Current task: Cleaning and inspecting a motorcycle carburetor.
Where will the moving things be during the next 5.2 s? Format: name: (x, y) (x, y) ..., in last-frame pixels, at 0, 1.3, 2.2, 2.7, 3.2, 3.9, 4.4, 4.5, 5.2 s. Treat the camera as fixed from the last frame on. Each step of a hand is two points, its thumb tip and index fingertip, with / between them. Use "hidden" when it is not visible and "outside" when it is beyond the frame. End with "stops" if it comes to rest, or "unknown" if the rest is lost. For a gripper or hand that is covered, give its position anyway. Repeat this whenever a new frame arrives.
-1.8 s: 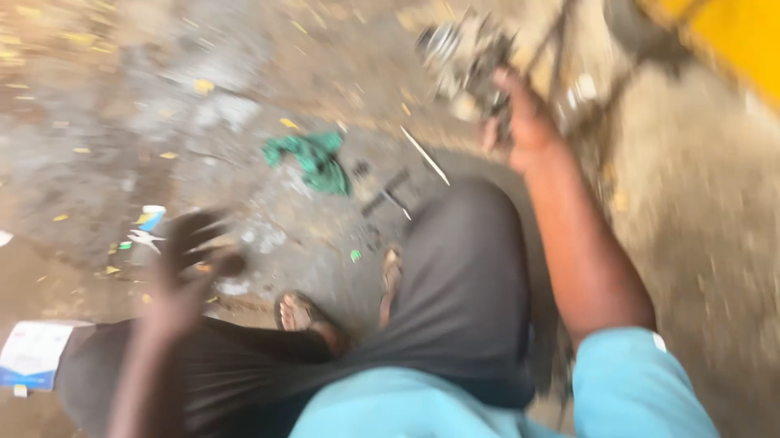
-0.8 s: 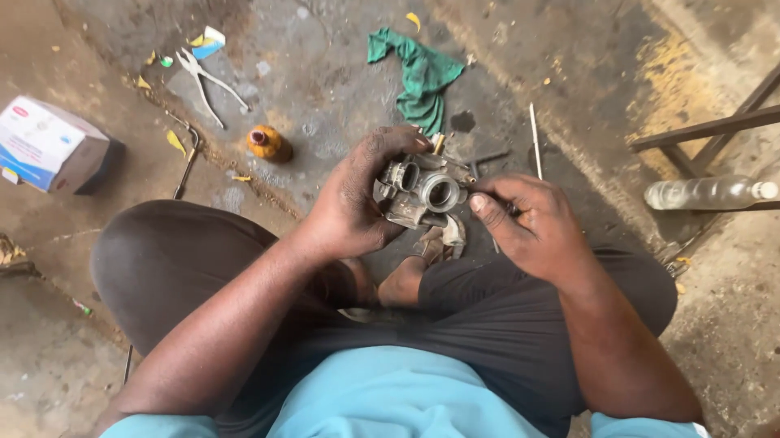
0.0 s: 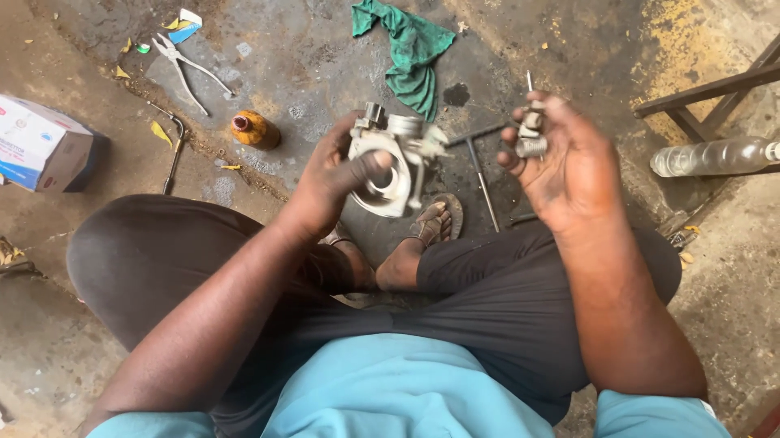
coiled spring with sleeve: (531, 147) (498, 157) (501, 157) (495, 157) (444, 175) (441, 169) (437, 172) (438, 173) (483, 159)
small metal throttle lever: (531, 122) (498, 133) (514, 150) (523, 160) (488, 184) hidden hidden hidden (515, 151)
left hand: (391, 170)/(387, 120) (351, 124)/(399, 149) (358, 131)/(413, 142) (356, 133)/(405, 152) (368, 130)/(412, 158) (359, 112)/(418, 153) (359, 109)/(414, 167) (360, 112)/(415, 161) (354, 122)/(405, 142)
right hand: (560, 102)/(535, 103) (498, 164)/(503, 116) (517, 160)/(496, 132) (494, 168)/(489, 149) (441, 197)/(441, 156) (451, 187)/(443, 148) (453, 187)/(441, 156) (450, 190)/(438, 160) (499, 158)/(485, 135)

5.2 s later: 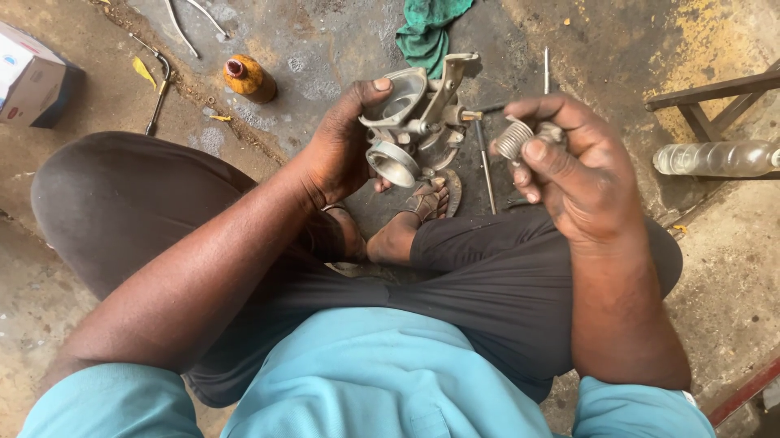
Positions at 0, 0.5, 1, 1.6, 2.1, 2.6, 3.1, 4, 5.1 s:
metal carburetor body: (418, 125) (426, 133) (414, 110) (195, 13) (210, 2) (283, 50) (336, 98) (376, 119) (395, 122)
coiled spring with sleeve: (514, 140) (505, 140) hidden hidden hidden hidden (454, 11) (446, 112) (408, 130)
small metal throttle lever: (550, 134) (529, 162) hidden hidden hidden hidden (491, 23) hidden hidden
left hand: (379, 83)/(424, 114) (400, 112)/(428, 88) (379, 88)/(413, 87) outside outside outside (304, 17)/(400, 53) (357, 56)/(423, 83) (372, 63)/(427, 96)
right hand: (533, 140)/(519, 114) (528, 126)/(517, 122) (527, 102)/(519, 112) (402, 93)/(400, 75) (334, 50)/(333, 41) (354, 38)/(356, 32) (448, 43)/(441, 11) (449, 133)/(449, 77) (427, 153)/(401, 145)

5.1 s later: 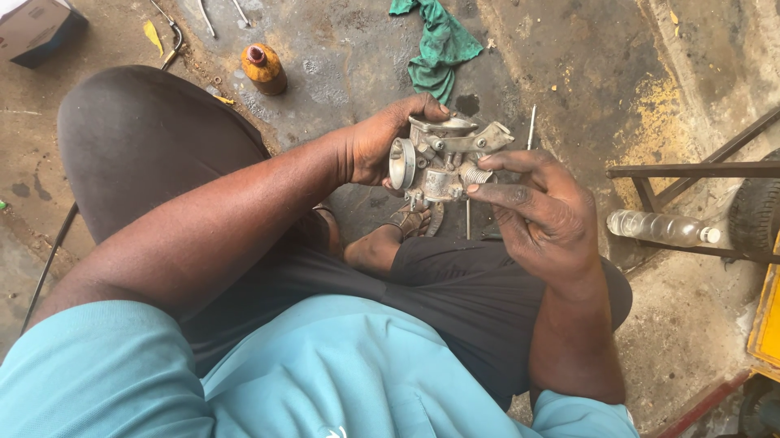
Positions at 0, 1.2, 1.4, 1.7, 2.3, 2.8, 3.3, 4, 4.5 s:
metal carburetor body: (441, 161) (440, 159) (440, 158) (441, 157) (436, 163) (438, 161) (455, 169) (464, 163) (465, 158)
coiled spring with sleeve: (477, 174) (474, 172) (473, 171) (472, 171) (464, 165) (475, 169) (507, 187) (509, 179) hidden
left hand: (440, 110)/(468, 145) (436, 106)/(464, 147) (437, 104)/(466, 147) (435, 104)/(465, 143) (429, 121)/(454, 157) (428, 114)/(457, 139) (449, 122)/(466, 151) (449, 114)/(465, 140) (452, 115)/(461, 133)
right hand: (483, 195)/(473, 185) (478, 189)/(477, 167) (479, 186)/(477, 165) (483, 184)/(476, 169) (478, 187)/(469, 161) (488, 185)/(483, 153) (508, 206)/(517, 178) (510, 189)/(527, 165) (496, 179)/(513, 162)

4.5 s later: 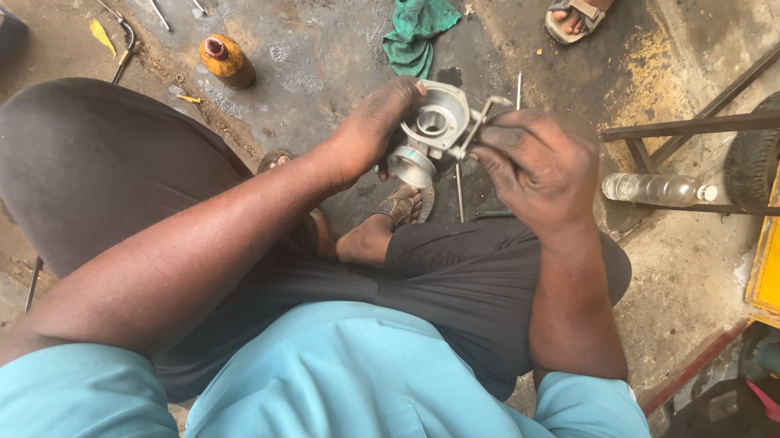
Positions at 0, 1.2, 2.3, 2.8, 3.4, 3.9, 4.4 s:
metal carburetor body: (434, 131) (477, 138) (487, 146) (489, 149) (479, 136) stops
coiled spring with sleeve: hidden (519, 117) (531, 145) (532, 150) (524, 136) stops
left hand: (412, 84)/(429, 103) (453, 182)/(446, 67) (437, 186)/(470, 104) (432, 185)/(471, 109) (438, 181)/(458, 99) stops
right hand: (468, 153)/(485, 132) (517, 124)/(531, 106) (524, 162)/(539, 129) (526, 166)/(538, 134) (513, 158)/(539, 133) (513, 149)/(545, 129) (516, 151)/(540, 128)

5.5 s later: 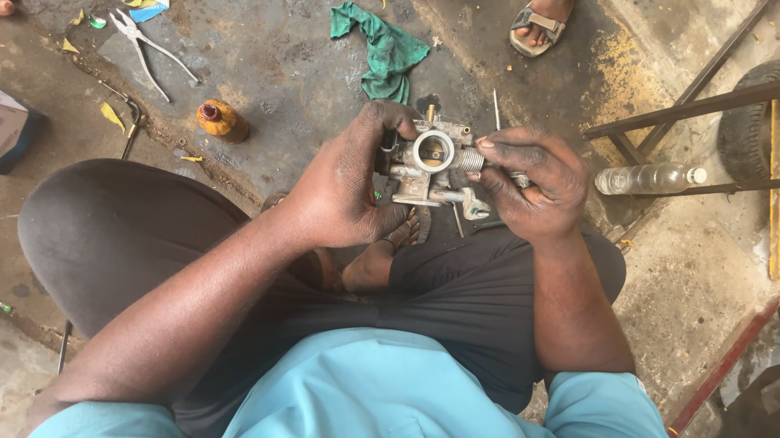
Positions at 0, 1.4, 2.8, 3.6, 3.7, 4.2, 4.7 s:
metal carburetor body: (433, 162) (421, 176) (419, 169) (413, 172) (409, 167) (411, 172) (409, 173)
coiled spring with sleeve: (470, 159) (455, 171) (441, 166) (440, 159) (438, 158) (438, 164) (436, 167)
small metal throttle lever: (520, 179) (497, 187) (483, 187) (511, 139) (514, 133) (499, 135) (496, 139)
left hand: (412, 203)/(407, 130) (427, 197)/(440, 135) (432, 192)/(439, 142) (434, 177)/(426, 130) (435, 178)/(422, 131) (434, 184)/(426, 137) (432, 187)/(427, 136)
right hand: (472, 168)/(484, 147) (456, 185)/(469, 154) (445, 180)/(460, 160) (486, 154)/(488, 108) (523, 130)/(520, 85) (498, 151)/(509, 95) (495, 157)/(499, 121)

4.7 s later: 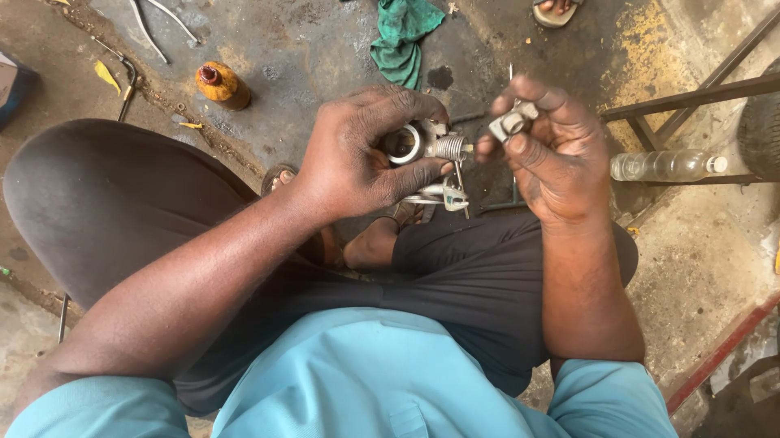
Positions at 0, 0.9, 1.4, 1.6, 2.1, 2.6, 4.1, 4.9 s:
metal carburetor body: (419, 153) (414, 168) (413, 169) (412, 169) (412, 170) (412, 172) (427, 146) (422, 157)
coiled spring with sleeve: (448, 147) (442, 136) (440, 136) (440, 136) (440, 135) (440, 138) hidden (450, 118)
small metal throttle lever: (513, 120) (470, 137) (463, 139) (463, 138) (463, 131) (464, 140) hidden (491, 82)
left hand: (443, 169)/(441, 114) (436, 159)/(435, 114) (434, 157)/(434, 117) (433, 157)/(434, 117) (433, 156)/(433, 119) (433, 156)/(435, 120) (414, 106)/(387, 100) (443, 144)/(445, 101)
right hand: (511, 140)/(518, 101) (490, 134)/(491, 118) (475, 148)/(480, 116) (475, 151)/(472, 121) (477, 142)/(473, 131) (479, 149)/(477, 123) (346, 200)/(350, 190) (483, 95)/(475, 67)

